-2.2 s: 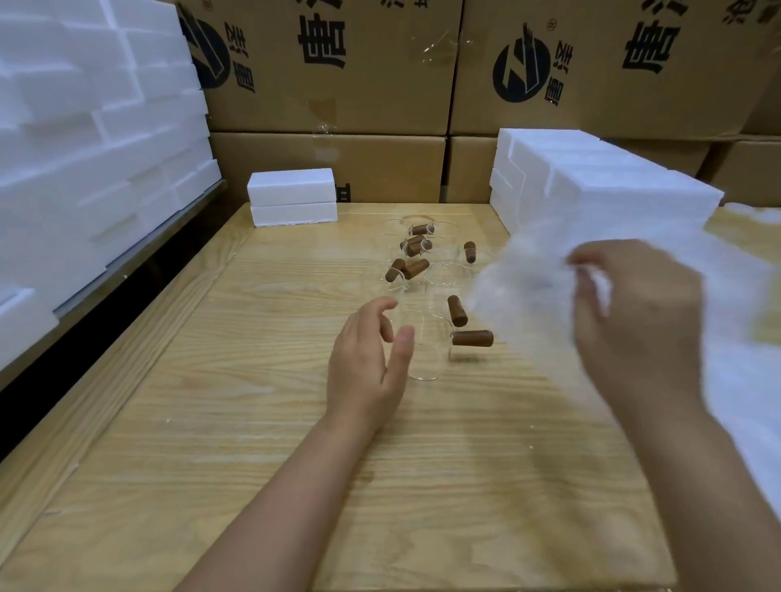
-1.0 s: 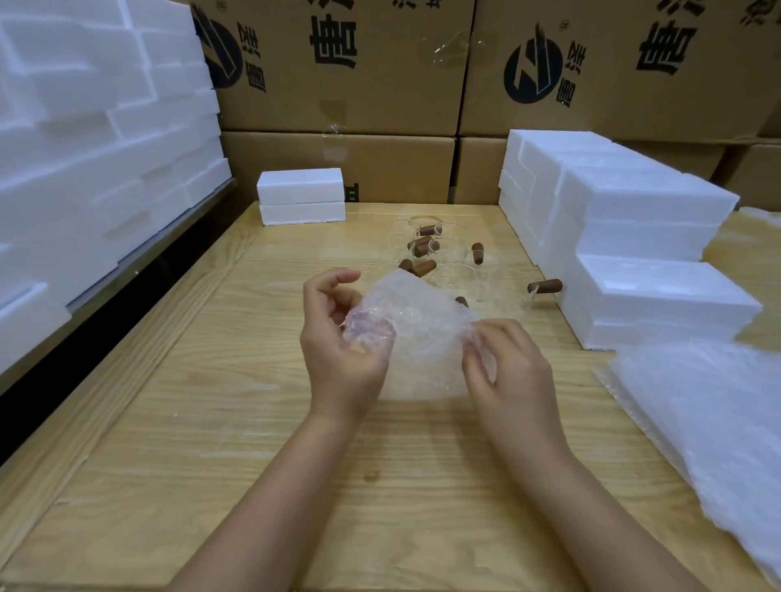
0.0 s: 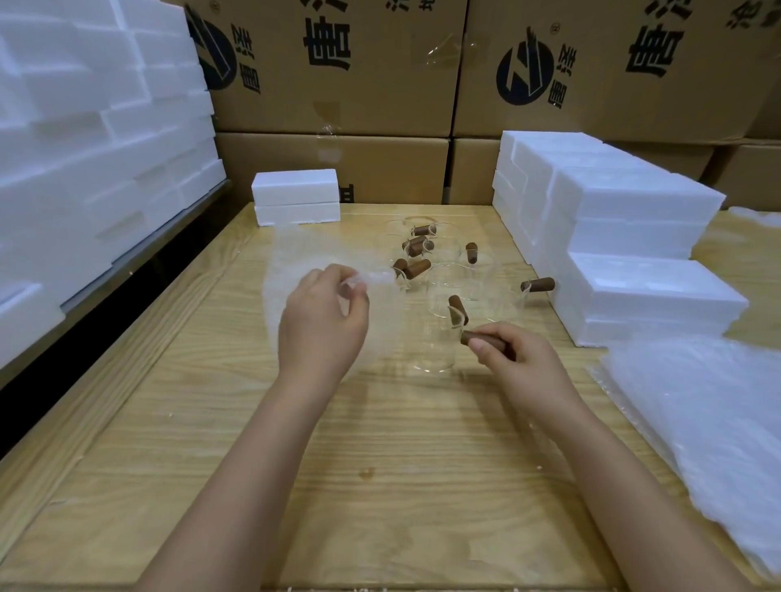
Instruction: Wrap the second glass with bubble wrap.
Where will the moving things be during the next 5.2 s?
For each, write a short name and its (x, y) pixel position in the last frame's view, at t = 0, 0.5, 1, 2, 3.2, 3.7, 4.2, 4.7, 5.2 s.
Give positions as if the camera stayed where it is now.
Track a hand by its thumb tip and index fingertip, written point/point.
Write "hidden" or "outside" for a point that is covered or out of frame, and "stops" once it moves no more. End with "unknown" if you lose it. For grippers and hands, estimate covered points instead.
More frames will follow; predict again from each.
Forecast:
bubble wrap bag: (323, 293) (348, 320) (367, 296) (388, 284) (444, 336) (443, 342) (448, 343) (453, 327) (487, 313)
glass cup with wooden handle: (434, 341) (430, 330) (435, 337) (441, 325) (415, 330) (409, 333) (413, 332) (398, 328) (429, 333)
left hand: (355, 279)/(356, 275) (397, 287)/(405, 286) (425, 309)/(435, 287) (433, 320)/(422, 333) (444, 342)/(434, 308) unknown
right hand: (470, 340)/(462, 335) (476, 333)/(462, 329) (471, 330)/(468, 332) (479, 315)/(478, 313) (466, 348)/(459, 352) (438, 374)/(438, 356) (455, 361)/(442, 341) (568, 291)/(555, 284) (515, 301)/(504, 298)

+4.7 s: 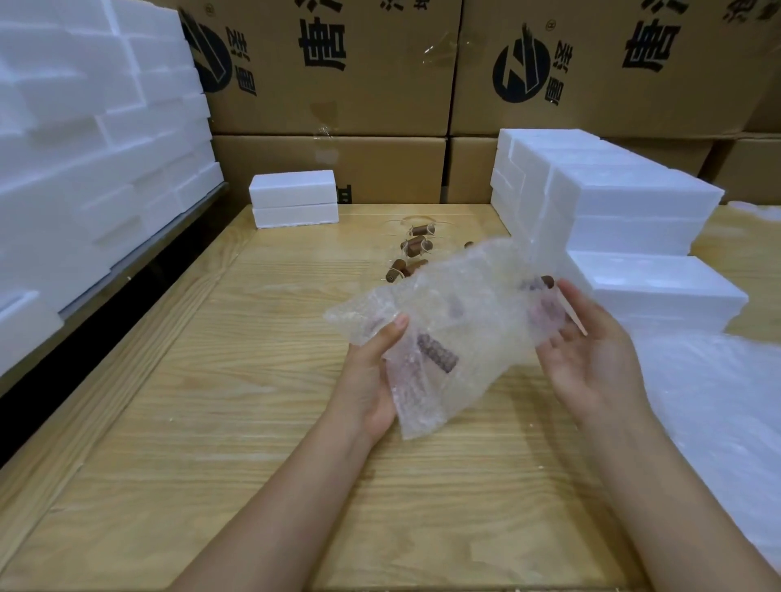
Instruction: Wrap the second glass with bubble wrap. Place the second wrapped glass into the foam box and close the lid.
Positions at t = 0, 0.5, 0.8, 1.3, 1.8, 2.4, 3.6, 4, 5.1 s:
bubble wrap bag: (451, 327) (487, 313) (478, 295) (460, 286) (453, 338) (456, 370) (457, 372) (462, 364) (444, 367)
glass cup with wooden handle: (397, 330) (430, 333) (431, 328) (431, 335) (440, 365) (450, 374) (453, 375) (453, 364) (444, 361)
left hand: (419, 323)/(419, 308) (444, 335)/(439, 309) (438, 328)/(440, 311) (410, 316)/(432, 320) (432, 343)/(441, 330) (442, 366)/(456, 339) (472, 380)/(469, 341) (479, 398)/(455, 338) (570, 278)/(558, 305)
right hand: (567, 289)/(554, 283) (514, 301)/(502, 297) (501, 295)/(484, 283) (497, 307)/(475, 312) (456, 352)/(462, 329) (451, 365)/(440, 351) (464, 374)/(448, 331) (469, 343)/(467, 331) unknown

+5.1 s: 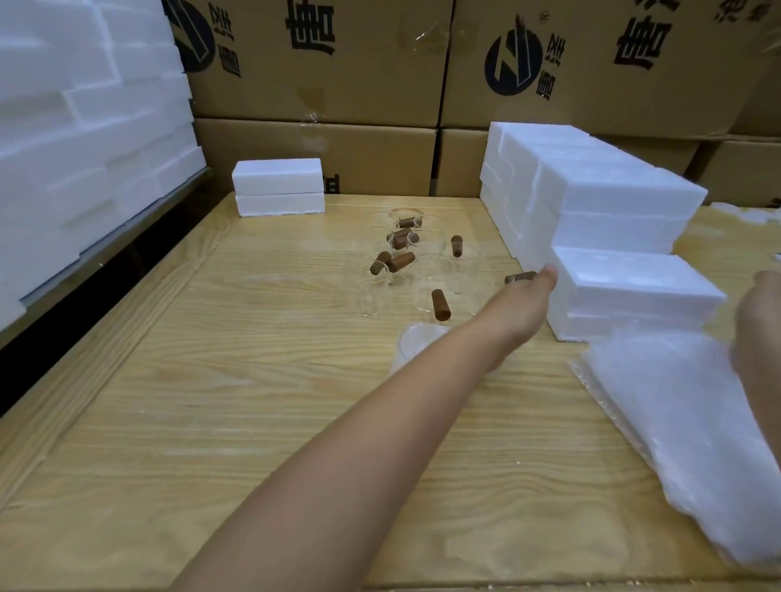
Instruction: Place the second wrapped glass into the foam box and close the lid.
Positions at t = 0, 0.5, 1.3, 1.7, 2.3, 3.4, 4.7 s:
bubble wrap bag: (417, 344) (417, 344) (417, 344) (417, 344) (417, 344) (417, 344) (410, 303)
glass cup with wooden handle: (421, 345) (421, 345) (421, 345) (421, 345) (421, 345) (421, 345) (406, 300)
white foam box base: (632, 281) (638, 280) (291, 233) (232, 259) (232, 281) (356, 403) (371, 404)
white foam box lid: (627, 322) (639, 321) (290, 286) (241, 316) (226, 313) stops
left hand: (553, 274)/(541, 300) (581, 272)/(562, 295) (200, 212)/(221, 251) (136, 266)/(166, 286) (96, 270)/(160, 293) (298, 345)/(267, 364) (393, 260)/(407, 281)

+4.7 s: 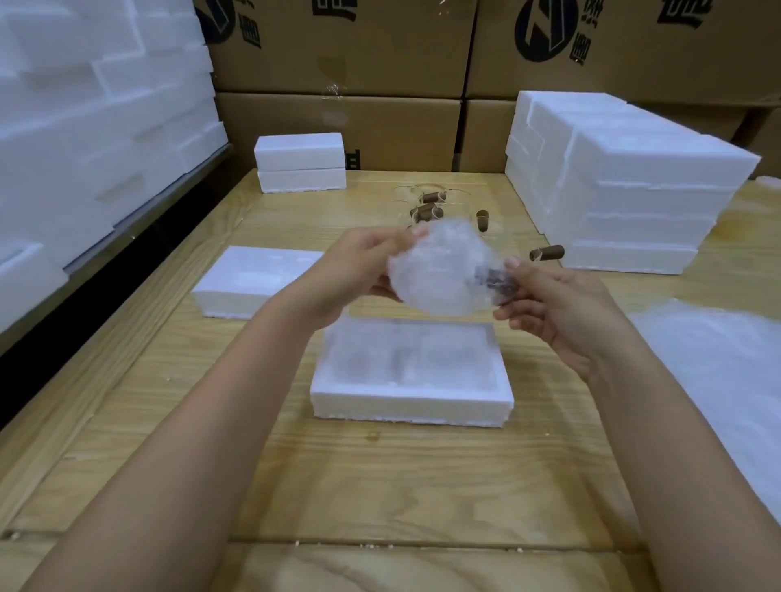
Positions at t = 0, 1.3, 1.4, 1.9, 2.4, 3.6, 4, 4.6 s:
bubble wrap bag: (445, 269) (388, 337) (388, 336) (388, 324) stops
glass cup with wooden handle: (437, 269) (376, 334) (377, 335) (380, 323) stops
white foam box lid: (256, 280) (256, 280) (256, 280) (256, 280) (256, 280) (277, 275) (345, 205) (441, 264)
left hand: (423, 229)/(436, 251) (345, 348)/(367, 306) (347, 352)/(368, 310) (362, 332)/(383, 294) (377, 291)/(391, 290) (203, 275)/(214, 305) (244, 208)/(261, 216) (348, 242)/(346, 222)
right hand: (507, 259)/(496, 281) (438, 329)/(442, 327) (431, 332)/(440, 330) (431, 318)/(435, 321) (430, 321)/(431, 325) (488, 271)/(473, 286) (513, 230)/(484, 224) (546, 226)/(518, 249)

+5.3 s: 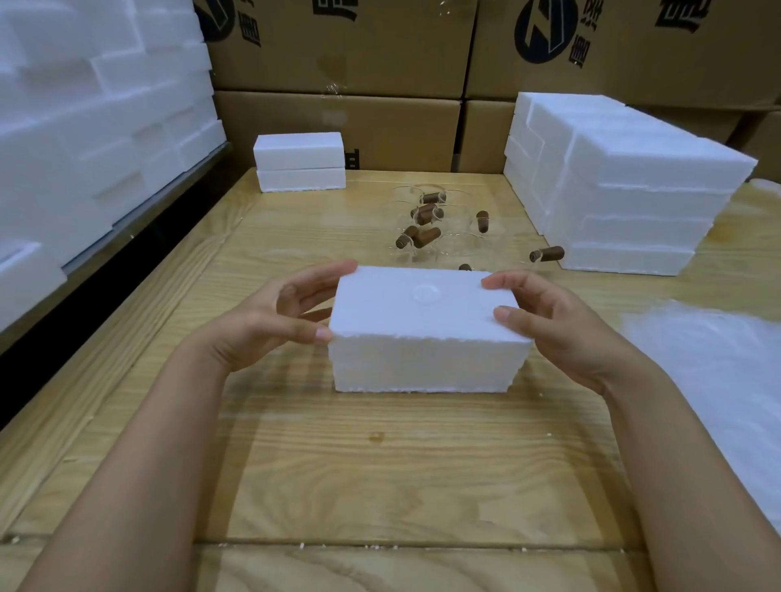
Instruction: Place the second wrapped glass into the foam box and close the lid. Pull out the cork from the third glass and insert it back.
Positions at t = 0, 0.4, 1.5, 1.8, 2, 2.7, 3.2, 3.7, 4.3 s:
white foam box base: (422, 373) (422, 373) (419, 321) (416, 321) (400, 323) (297, 302) (278, 246) (299, 194) (290, 195)
white foam box lid: (427, 311) (425, 308) (418, 268) (417, 271) (404, 270) (289, 249) (273, 206) (290, 163) (289, 164)
left hand: (327, 345)/(359, 276) (333, 365)/(358, 270) (330, 301)/(357, 272) (336, 296)/(360, 274) (350, 310)/(342, 222) (273, 322)/(258, 248) (239, 248)/(252, 217) (277, 205)/(277, 164) (304, 232)/(280, 195)
right hand: (487, 317)/(478, 288) (496, 300)/(482, 267) (496, 282)/(467, 267) (492, 280)/(468, 272) (469, 295)/(477, 243) (418, 311)/(442, 254) (411, 319)/(424, 276) (406, 327)/(410, 293) (406, 329)/(404, 309)

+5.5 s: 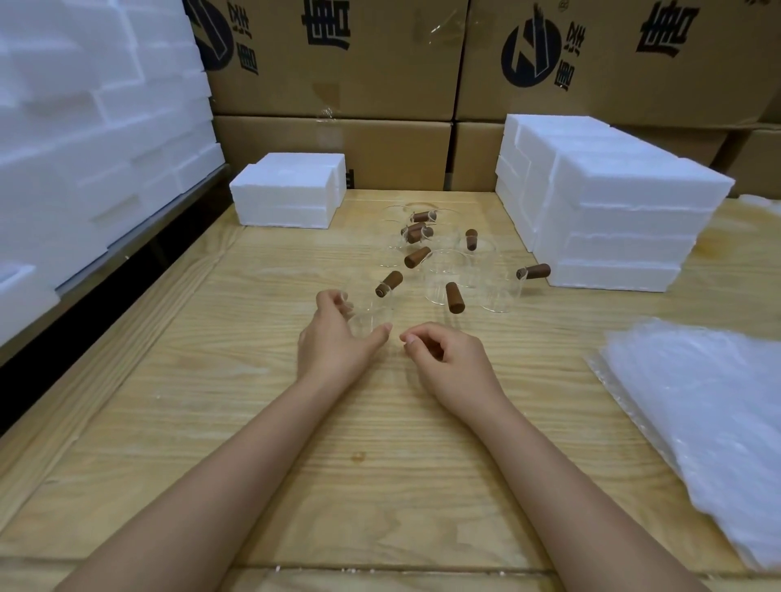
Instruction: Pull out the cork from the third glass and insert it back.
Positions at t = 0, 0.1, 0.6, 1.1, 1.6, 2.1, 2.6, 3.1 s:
glass cup with wooden handle: (369, 315) (370, 324) (403, 346) (417, 337) (417, 323) (427, 331) (423, 330) (411, 326)
left hand: (388, 323)/(343, 297) (391, 333)/(346, 305) (416, 378)/(402, 326) (439, 370)/(417, 320) (435, 357)/(418, 292) (433, 357)/(428, 293) (425, 354)/(421, 293) (425, 358)/(412, 291)
right hand: (408, 337)/(397, 341) (415, 338)/(402, 345) (452, 312)/(449, 318) (469, 312)/(462, 321) (479, 303)/(469, 316) (438, 295)/(470, 306) (389, 347)/(441, 306) (426, 339)/(431, 316)

